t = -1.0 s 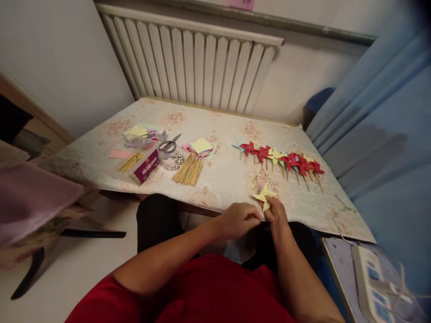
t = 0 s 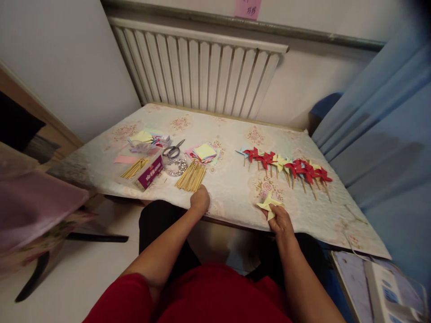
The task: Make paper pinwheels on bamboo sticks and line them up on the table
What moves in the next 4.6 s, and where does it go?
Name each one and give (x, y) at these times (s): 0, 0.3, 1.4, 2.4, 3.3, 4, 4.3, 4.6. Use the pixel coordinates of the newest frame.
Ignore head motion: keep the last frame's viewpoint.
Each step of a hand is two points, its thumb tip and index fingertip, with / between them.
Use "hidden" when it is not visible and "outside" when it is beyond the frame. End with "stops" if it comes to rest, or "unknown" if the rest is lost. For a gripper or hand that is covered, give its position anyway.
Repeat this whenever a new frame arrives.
bamboo stick: hidden hidden (220, 197) hidden hidden (229, 203) (229, 203) (228, 207)
left hand: (203, 194)/(203, 192) (202, 194)/(203, 191) (216, 197)/(216, 197) (225, 203)/(221, 202) (214, 200)/(220, 199) (234, 204)/(229, 202) stops

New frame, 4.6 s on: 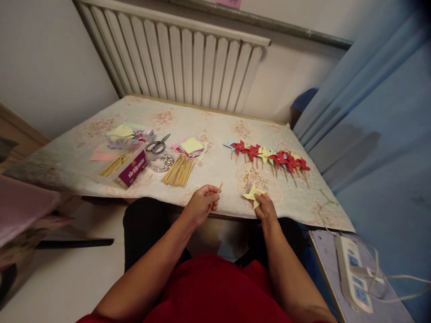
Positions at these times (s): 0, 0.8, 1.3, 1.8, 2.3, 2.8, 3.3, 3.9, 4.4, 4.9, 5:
yellow paper pinwheel: (253, 194) (249, 195) (239, 200) (228, 211) (227, 209) (228, 209) (228, 209) (228, 208) (229, 206) (231, 198) (233, 199)
bamboo stick: (215, 198) (216, 202) (214, 204) (217, 205) hidden hidden hidden hidden hidden (219, 211) (220, 212)
left hand: (222, 196)/(218, 193) (222, 200)/(220, 193) (221, 200)/(219, 196) (223, 207)/(223, 201) (224, 208)/(225, 203) (225, 210)/(227, 204) (225, 210)/(226, 204) (223, 209)/(227, 205) (223, 206)/(227, 210) (221, 211)/(223, 210) (220, 212)/(222, 211)
right hand: (253, 194)/(257, 193) (251, 195)/(254, 195) (240, 200)/(243, 197) (228, 207)/(227, 209) (229, 207)/(229, 209) (230, 207)/(229, 209) (229, 207)/(229, 209) (230, 206)/(231, 208) (230, 205)/(232, 201) (235, 199)/(236, 195) (237, 198)/(237, 194)

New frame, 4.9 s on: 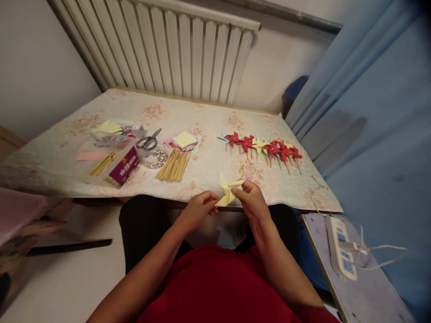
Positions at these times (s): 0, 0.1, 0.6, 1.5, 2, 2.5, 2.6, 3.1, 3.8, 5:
yellow paper pinwheel: (228, 189) (230, 189) (231, 188) (229, 190) (220, 180) (217, 176) (218, 178) (228, 180) (264, 168) (263, 143)
bamboo stick: (216, 203) (218, 203) (220, 202) (219, 207) (213, 200) (215, 199) (215, 198) (227, 197) (264, 178) (267, 152)
left hand: (218, 202)/(220, 201) (218, 204)/(219, 203) (221, 204)/(219, 200) (215, 214)/(214, 218) (216, 209)/(212, 211) (216, 209)/(214, 208) (218, 208)/(215, 209) (227, 209)/(223, 211) (202, 176)/(200, 179) (202, 176)/(201, 179)
right hand: (231, 190)/(232, 185) (233, 189)/(233, 185) (233, 188)/(235, 186) (231, 189)/(233, 190) (238, 181)/(234, 184) (217, 203)/(216, 206) (215, 204)/(215, 207) (221, 204)/(222, 205) (256, 182)/(256, 188) (261, 161)/(259, 161)

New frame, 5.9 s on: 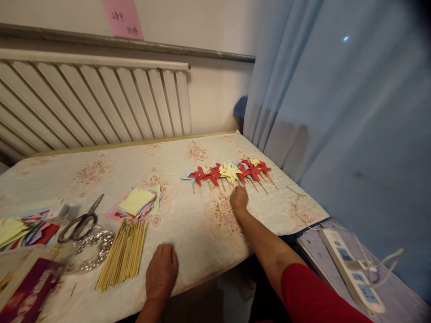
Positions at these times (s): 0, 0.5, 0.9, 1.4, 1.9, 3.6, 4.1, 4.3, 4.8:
yellow paper square: (137, 201) (137, 201) (137, 201) (137, 201) (137, 201) (129, 204) (133, 202) (135, 202) (139, 199)
left hand: (172, 250)/(173, 253) (172, 250)/(173, 254) (172, 250)/(173, 253) (171, 253)/(173, 256) (171, 257)/(174, 258) (163, 243)/(170, 242) unknown
right hand: (236, 190)/(235, 190) (236, 190)/(235, 189) (235, 190)/(235, 188) (241, 201)/(240, 198) (232, 229)/(231, 226) (126, 211)/(134, 205) (127, 213)/(136, 206) (127, 214)/(135, 207) (139, 204)/(141, 204)

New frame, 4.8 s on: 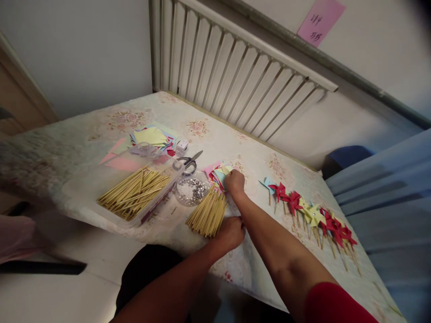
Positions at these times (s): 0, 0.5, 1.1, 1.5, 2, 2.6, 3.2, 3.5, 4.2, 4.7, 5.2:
yellow paper square: (228, 170) (240, 169) (262, 190) (255, 214) (260, 218) (269, 217) (268, 219) (267, 218) (264, 219) (261, 219) (259, 220)
left hand: (244, 225)/(246, 228) (242, 224)/(244, 229) (247, 210)/(246, 214) (254, 214)/(252, 209) (252, 214)/(250, 210) (256, 226)/(260, 204) (255, 225)/(263, 221) (257, 221)/(256, 220) (259, 220)/(256, 224) (256, 221)/(251, 219) (254, 220)/(249, 219)
right hand: (230, 175)/(229, 176) (247, 172)/(243, 173) (271, 195)/(272, 197) (265, 217)/(264, 217) (266, 219)/(264, 214) (272, 219)/(271, 214) (271, 219)/(271, 214) (271, 220)/(271, 215) (269, 221)/(268, 216) (265, 222)/(264, 217) (262, 222)/(262, 217)

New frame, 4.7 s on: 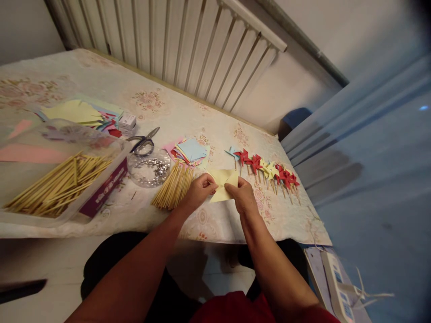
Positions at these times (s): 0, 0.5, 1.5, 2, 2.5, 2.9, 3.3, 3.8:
left hand: (218, 186)/(214, 186) (216, 185)/(212, 187) (216, 185)/(212, 185) (219, 185)/(220, 180) (220, 186)/(220, 183) (215, 182)/(216, 178) stops
right hand: (225, 185)/(226, 181) (224, 186)/(224, 182) (221, 185)/(221, 183) (221, 184)/(221, 181) (221, 185)/(220, 183) (232, 193)/(231, 197) (229, 197)/(229, 194) (223, 202)/(221, 195)

